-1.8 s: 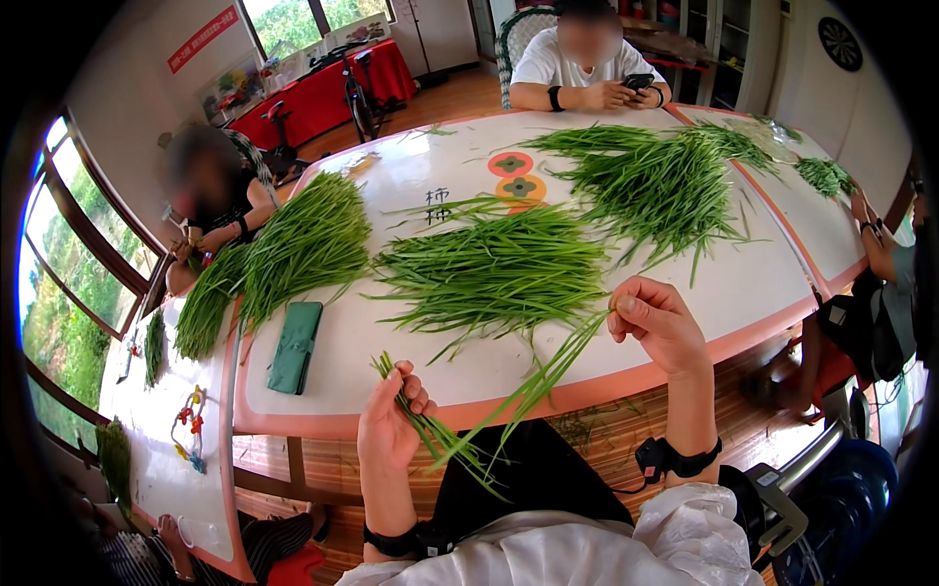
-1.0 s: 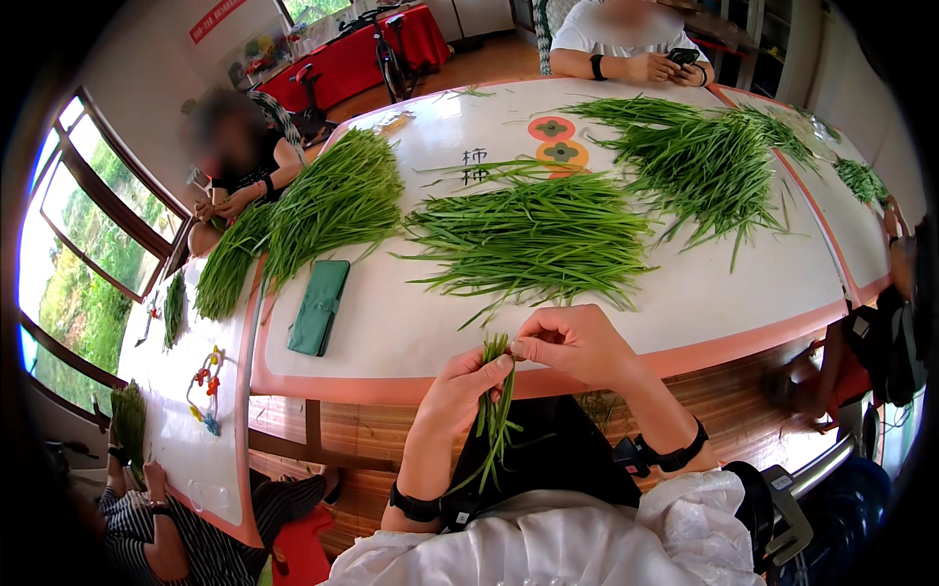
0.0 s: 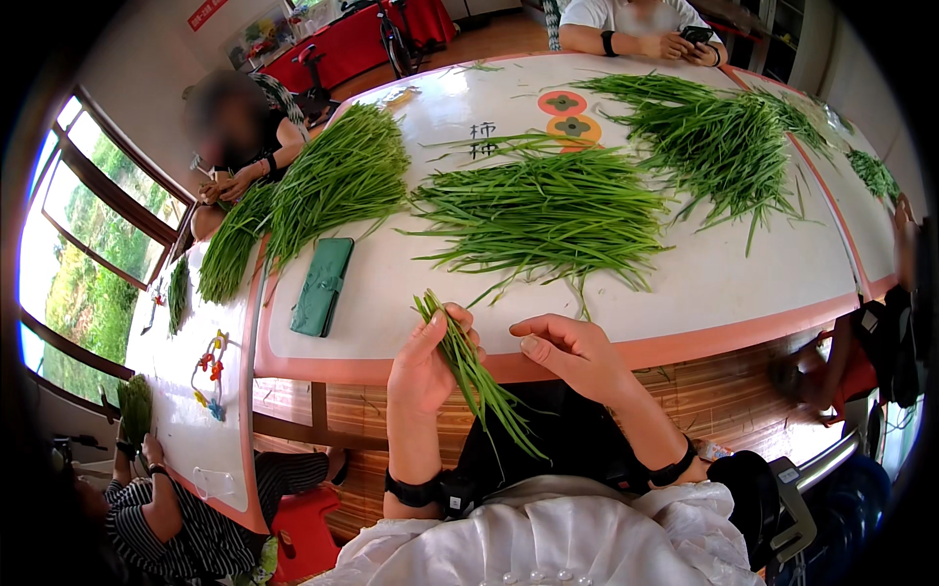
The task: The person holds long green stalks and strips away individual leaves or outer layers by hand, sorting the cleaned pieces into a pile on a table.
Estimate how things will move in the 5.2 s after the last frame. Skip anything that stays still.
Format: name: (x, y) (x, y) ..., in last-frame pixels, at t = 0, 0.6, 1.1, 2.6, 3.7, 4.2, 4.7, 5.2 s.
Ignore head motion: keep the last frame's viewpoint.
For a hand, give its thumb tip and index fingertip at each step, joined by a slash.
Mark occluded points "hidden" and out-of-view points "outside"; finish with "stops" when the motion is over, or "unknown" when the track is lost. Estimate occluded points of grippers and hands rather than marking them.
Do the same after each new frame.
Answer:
small bunch of green chives: (469, 369) (463, 367) (464, 370) (481, 381) stops
single green chive stalk: hidden hidden hidden hidden hidden (554, 254) (547, 268) (587, 282)
left hand: (435, 315)/(453, 314) (423, 308)/(439, 299) (421, 305)/(439, 294) (442, 314)/(462, 317) (440, 319)/(460, 317) (443, 319)/(461, 319) (455, 320)/(473, 319) (453, 322)/(471, 320)
right hand: (527, 341)/(519, 333) (564, 340)/(553, 337) (572, 340)/(564, 338) (534, 376)/(539, 385) (625, 279)/(627, 272) (632, 276)/(636, 269) (637, 297)/(621, 282) (690, 289)/(667, 272)

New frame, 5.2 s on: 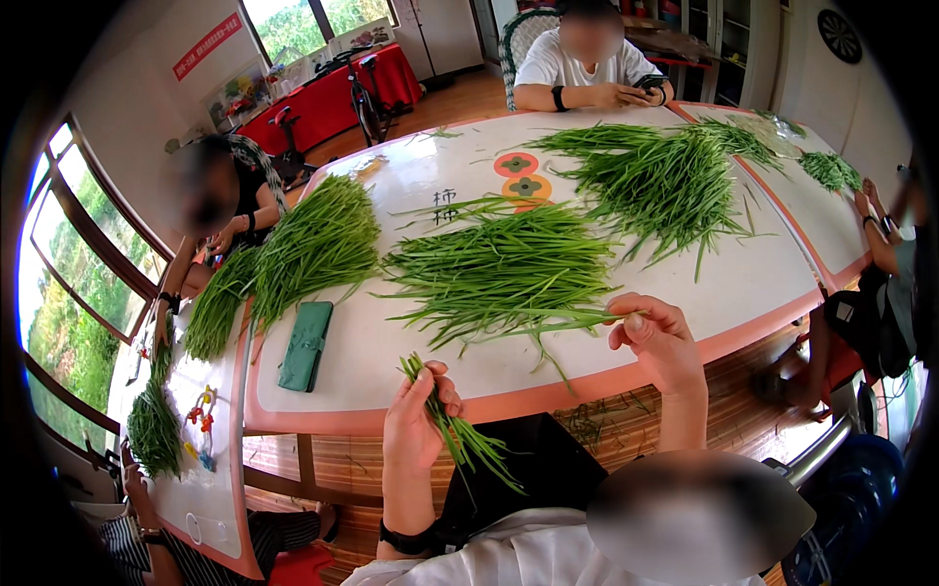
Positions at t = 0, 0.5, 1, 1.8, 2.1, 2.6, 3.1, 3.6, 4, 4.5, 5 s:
small bunch of green chives: (452, 425) (470, 439) (482, 439) (455, 444) (460, 440) (462, 448) (462, 461) (467, 460) (472, 462) (431, 472) (441, 468)
single green chive stalk: (536, 327) (513, 407) (504, 434) hidden hidden hidden hidden hidden hidden hidden hidden
left hand: (424, 371)/(440, 369) (456, 383)/(476, 379) (475, 385)/(489, 389) (456, 389)/(465, 391) (459, 378)/(464, 374) (450, 397)/(453, 392) (447, 404)/(461, 393) (453, 407)/(467, 398) (443, 398)/(462, 393) (386, 410)/(408, 395) (396, 406)/(416, 397)
right hand: (629, 320)/(608, 309) (517, 368)/(510, 363) (483, 375)/(480, 368) (489, 403)/(493, 398) (489, 392)/(495, 395) (485, 406)/(496, 418) (483, 418)/(491, 428) (499, 403)/(497, 417) (561, 401)/(555, 407) (629, 405)/(635, 397) (583, 431)/(585, 416)

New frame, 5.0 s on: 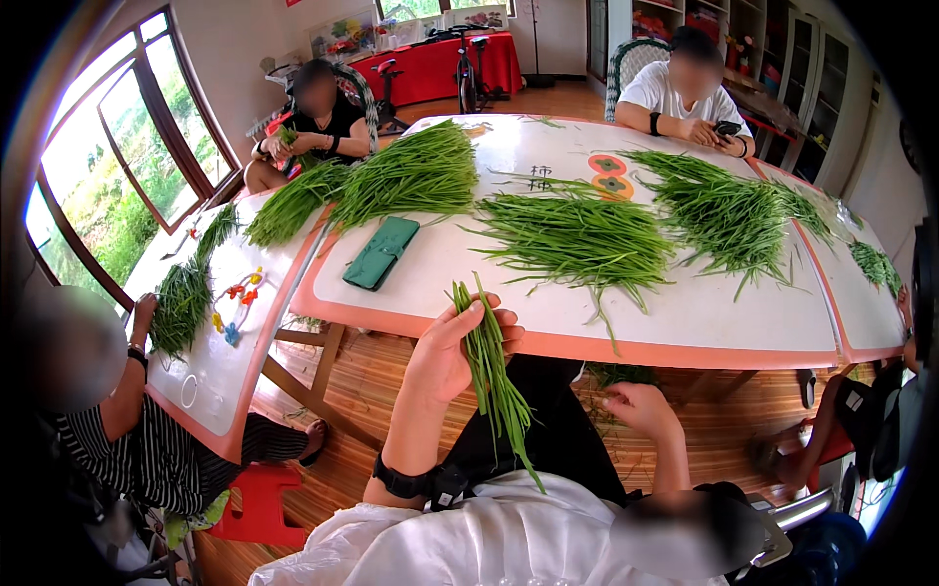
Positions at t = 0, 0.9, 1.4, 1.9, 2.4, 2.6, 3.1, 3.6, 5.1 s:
small bunch of green chives: (493, 374) (513, 382) (489, 362) (358, 179) (393, 165) hidden hidden hidden hidden
left hand: (476, 303)/(494, 302) (492, 317)/(509, 317) (470, 292)/(491, 291) (377, 118)/(383, 127) (422, 132)/(419, 123) (439, 139)/(429, 127) (452, 143)/(444, 119) (492, 393)/(499, 386) (565, 408)/(567, 403)
right hand: (607, 403)/(611, 393) (537, 367)/(537, 358) (550, 337)/(548, 333) (539, 324)/(538, 322) (537, 324)/(536, 322) (540, 323)/(538, 321) (541, 325)/(537, 325) (532, 323)/(530, 320) (525, 308)/(524, 313)

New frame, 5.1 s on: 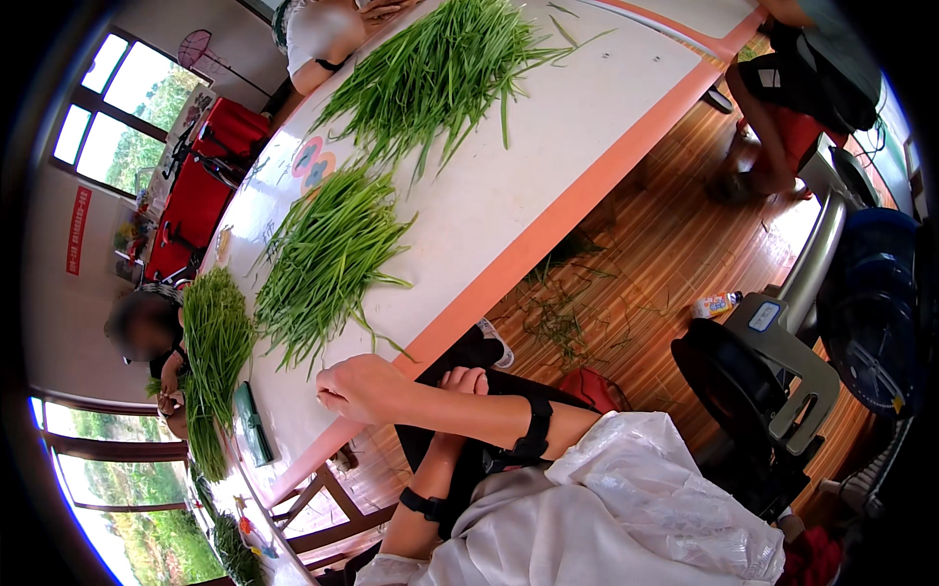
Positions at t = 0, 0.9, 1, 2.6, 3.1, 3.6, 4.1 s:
left hand: (483, 380)/(482, 373) (482, 386)/(482, 376) (483, 387)/(482, 377) (406, 363)/(436, 360) (202, 299)/(219, 277) (244, 299)/(241, 266) (196, 268)/(217, 252)
right hand: (328, 395)/(336, 393) (325, 409)/(336, 403) (326, 409)/(337, 403) (393, 323)/(400, 324) (376, 196)/(371, 182) (271, 271)/(272, 255) (361, 234)/(357, 227)

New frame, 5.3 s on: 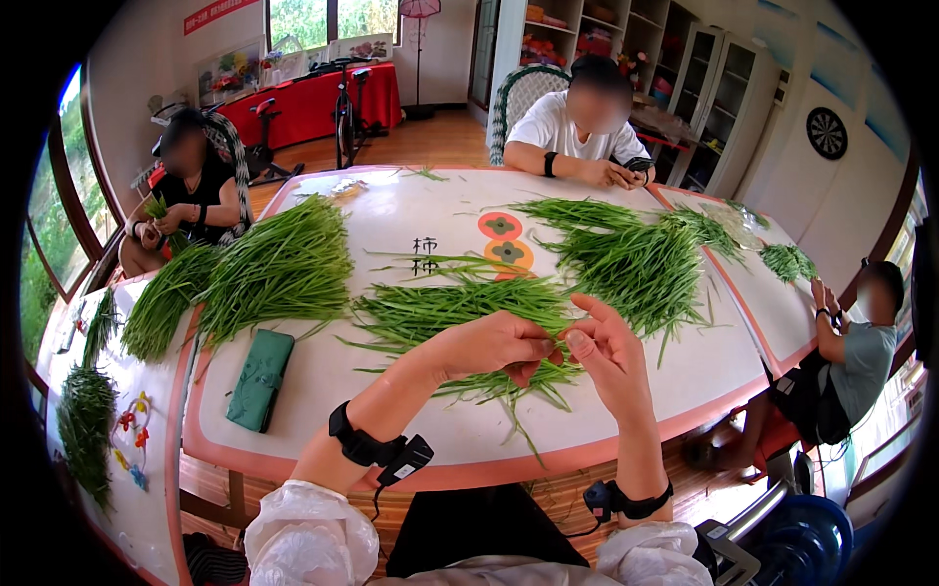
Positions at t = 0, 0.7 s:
right hand: (576, 333)/(570, 316) (560, 338)/(550, 331)

